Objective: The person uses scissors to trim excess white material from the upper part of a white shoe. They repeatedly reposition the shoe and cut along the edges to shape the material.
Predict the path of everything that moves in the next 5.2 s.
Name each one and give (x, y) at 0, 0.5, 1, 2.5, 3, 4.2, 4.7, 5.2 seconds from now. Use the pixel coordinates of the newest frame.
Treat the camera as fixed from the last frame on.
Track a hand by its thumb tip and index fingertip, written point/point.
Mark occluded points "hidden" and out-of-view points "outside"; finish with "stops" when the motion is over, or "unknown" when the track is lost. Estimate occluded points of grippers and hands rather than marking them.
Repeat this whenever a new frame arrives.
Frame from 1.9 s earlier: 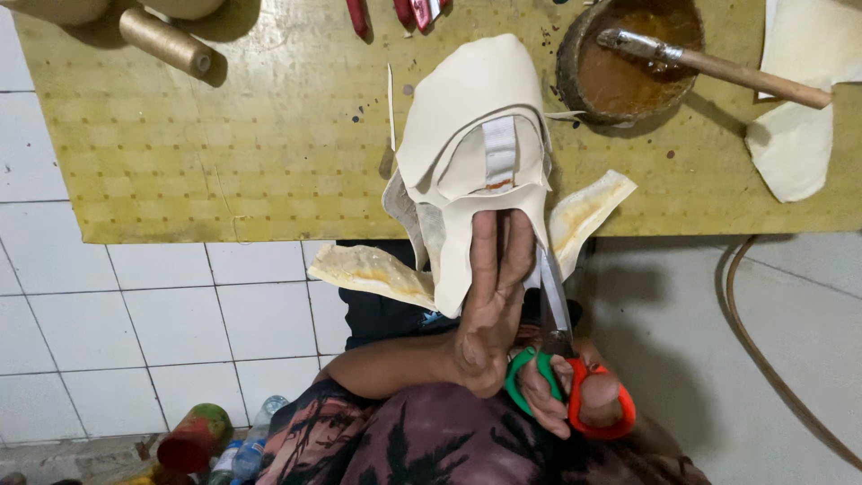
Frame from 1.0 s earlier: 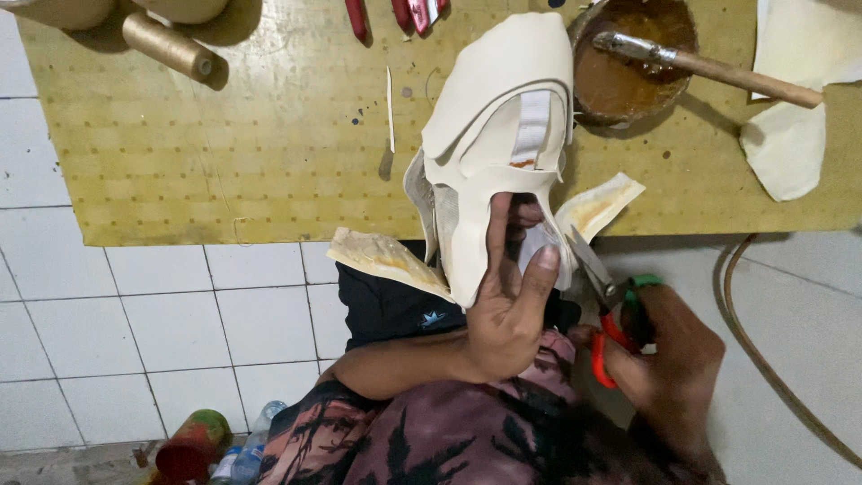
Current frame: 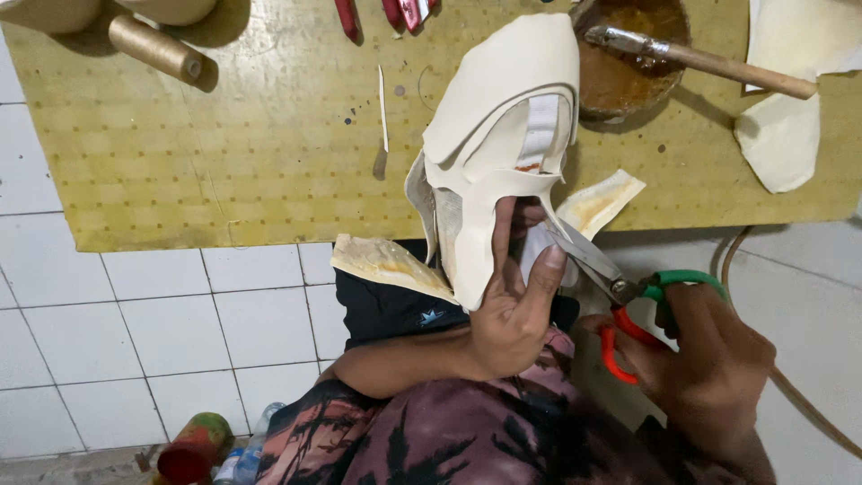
white shoe: (498, 162) (497, 163) (497, 163) (500, 166) (501, 167) (486, 163) (481, 178) (488, 184)
scissors with red and green handles: (622, 288) (621, 289) (622, 289) (623, 283) (625, 284) (604, 322) (562, 328) (567, 328)
left hand: (552, 259)/(508, 200) (553, 260)/(509, 203) (553, 261)/(507, 202) (555, 262)/(512, 205) (556, 263)/(512, 205) (551, 278)/(488, 205) (519, 279)/(484, 223) (522, 279)/(490, 224)
right hand: (588, 310)/(655, 319) (595, 307)/(666, 323) (599, 302)/(652, 321) (587, 305)/(670, 334) (584, 306)/(671, 323) (604, 359)/(616, 363) (630, 383)/(549, 372) (628, 384)/(566, 379)

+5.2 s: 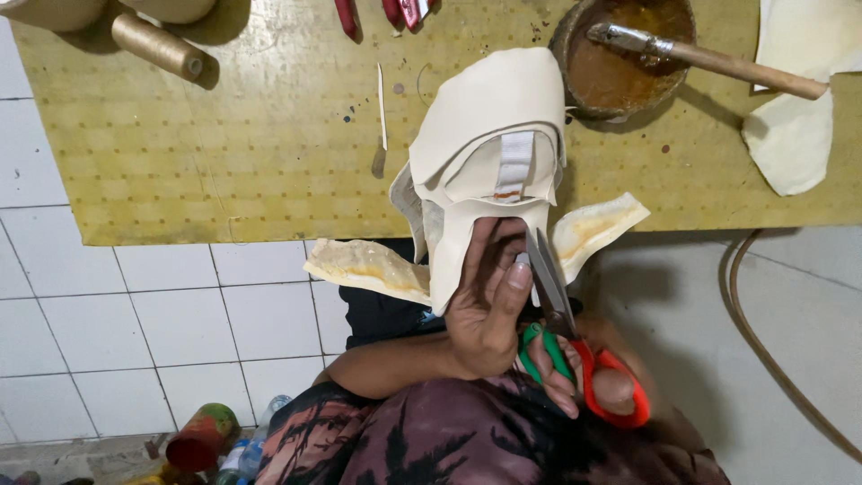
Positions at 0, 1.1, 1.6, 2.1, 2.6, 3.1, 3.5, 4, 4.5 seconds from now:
white shoe: (486, 181) (490, 186) (495, 187) (496, 188) (499, 187) (503, 188) stops
scissors with red and green handles: (563, 327) (569, 322) (572, 319) (573, 320) (576, 320) (579, 320) (579, 320) stops
left hand: (519, 277)/(488, 221) (523, 279)/(490, 225) (528, 280)/(493, 228) (529, 280)/(493, 228) (532, 281)/(499, 226) (534, 284)/(502, 229) (537, 285)/(504, 227) stops
right hand: (621, 385)/(561, 379) (597, 380)/(567, 367) (606, 364)/(564, 368) (574, 370)/(567, 370) (638, 379)/(572, 370) (556, 353)/(574, 370) (566, 322)/(562, 360) (575, 318)/(570, 359) (577, 324)/(573, 357)

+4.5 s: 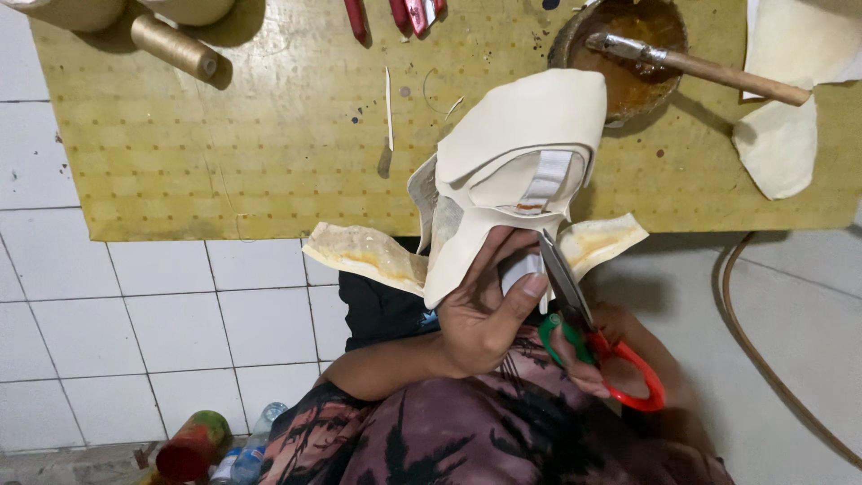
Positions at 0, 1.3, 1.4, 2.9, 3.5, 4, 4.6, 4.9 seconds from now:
white shoe: (506, 193) (513, 197) (516, 197) (519, 196) (491, 148) (490, 142) stops
scissors with red and green handles: (580, 322) (589, 331) (592, 330) (585, 326) (618, 263) (618, 227) (598, 273) (554, 282)
left hand: (537, 287)/(506, 226) (540, 296)/(509, 231) (542, 296)/(513, 233) (538, 297)/(512, 233) (491, 268)/(471, 176) (461, 250)/(463, 196) (481, 241)/(462, 192) (498, 243)/(483, 197)
right hand: (573, 324)/(568, 356) (564, 347)/(584, 374) (577, 342)/(587, 374) (568, 329)/(581, 376) (612, 286)/(590, 262) (531, 241)/(557, 231) (527, 283)/(545, 282) (563, 334)/(529, 322)

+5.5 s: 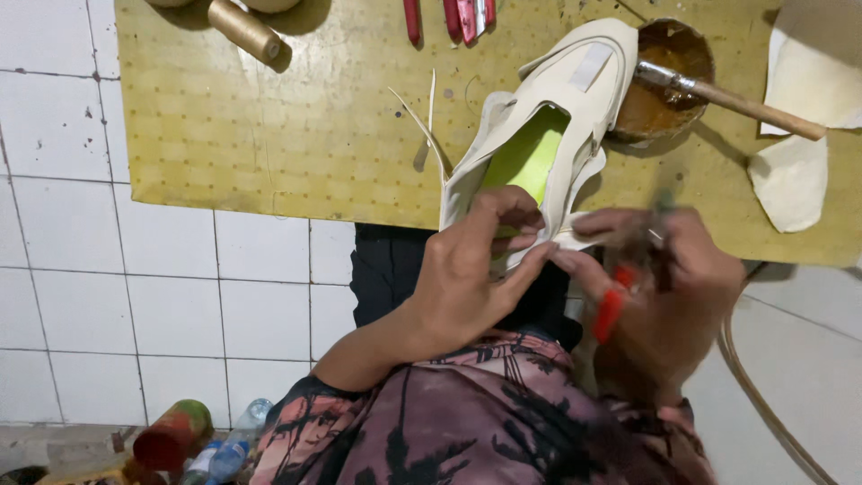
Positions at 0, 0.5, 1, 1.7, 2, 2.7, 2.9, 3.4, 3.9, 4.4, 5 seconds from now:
white shoe: (541, 151) (537, 146) (539, 143) (545, 142) (546, 147) (559, 153) (558, 152) (558, 151) (559, 151) (557, 147) (549, 145)
scissors with red and green handles: (638, 256) (620, 159) (627, 162) (571, 259) (571, 279) (571, 316) (570, 315) (581, 313) (581, 314) (582, 310) (645, 299)
left hand: (544, 247)/(526, 208) (541, 236)/(517, 211) (532, 227)/(540, 205) (523, 226)/(524, 194) (542, 241)/(528, 200) (529, 240)/(524, 176) (528, 238)/(522, 173) (525, 239)/(517, 171) (527, 241)/(514, 170) (519, 230)/(522, 177) (525, 217)/(513, 169)
right hand: (561, 253)/(604, 255) (545, 219)/(579, 198) (550, 213)/(574, 202) (547, 305)/(576, 293) (560, 333)/(573, 321) (577, 340)/(591, 379) (580, 339)/(577, 380) (606, 333)/(606, 390) (616, 346)/(592, 379) (597, 309)/(570, 327) (665, 341)/(613, 348)

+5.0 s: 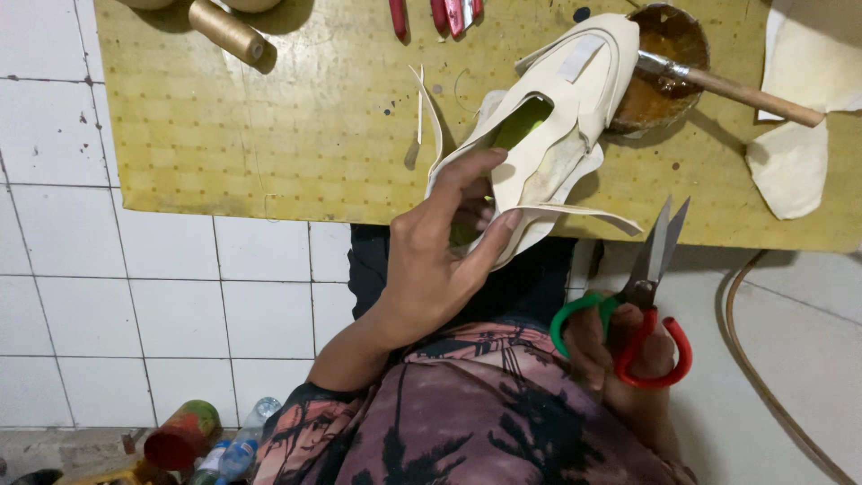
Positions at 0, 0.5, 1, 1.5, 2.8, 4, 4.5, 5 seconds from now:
white shoe: (536, 137) (539, 137) (545, 142) (548, 141) (554, 159) stops
scissors with red and green handles: (640, 291) (620, 303) (565, 301) (560, 303) (622, 283) (618, 286) (629, 276) (632, 278)
left hand: (514, 212)/(500, 164) (514, 207)/(493, 152) (528, 240)/(518, 176) (524, 239)/(514, 170) (566, 224)/(580, 218) (584, 223)/(601, 224) stops
right hand: (660, 332)/(609, 341) (645, 331)/(578, 341) (589, 325)/(567, 357) (583, 323)/(557, 361) (602, 322)/(642, 298) (582, 313)/(638, 297) (597, 305)/(656, 302) (610, 306)/(663, 290)

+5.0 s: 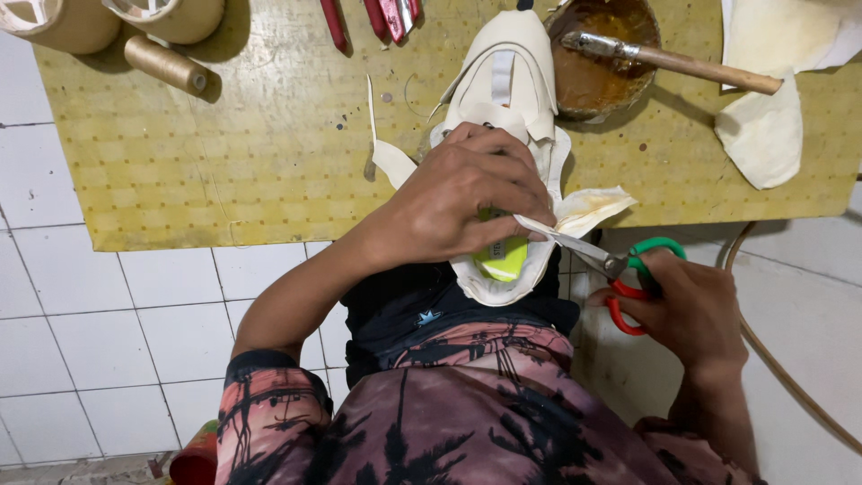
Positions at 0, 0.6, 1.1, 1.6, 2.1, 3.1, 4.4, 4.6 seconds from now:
scissors with red and green handles: (614, 265) (617, 264) (622, 265) (620, 271) (620, 272) (631, 270) (611, 289) (611, 292)
left hand: (535, 223)/(555, 225) (545, 241)/(560, 231) (539, 244)/(561, 234) (542, 250)/(559, 240) (542, 253)/(557, 243) (537, 257)/(553, 241) (519, 268)/(534, 255) (512, 266)/(529, 256)
right hand: (595, 296)/(646, 275) (599, 300)/(657, 278) (612, 295)/(684, 292) (617, 295)/(669, 286) (611, 293)/(676, 298) (603, 297)/(687, 305) (590, 312)/(662, 302) (590, 314)/(663, 306)

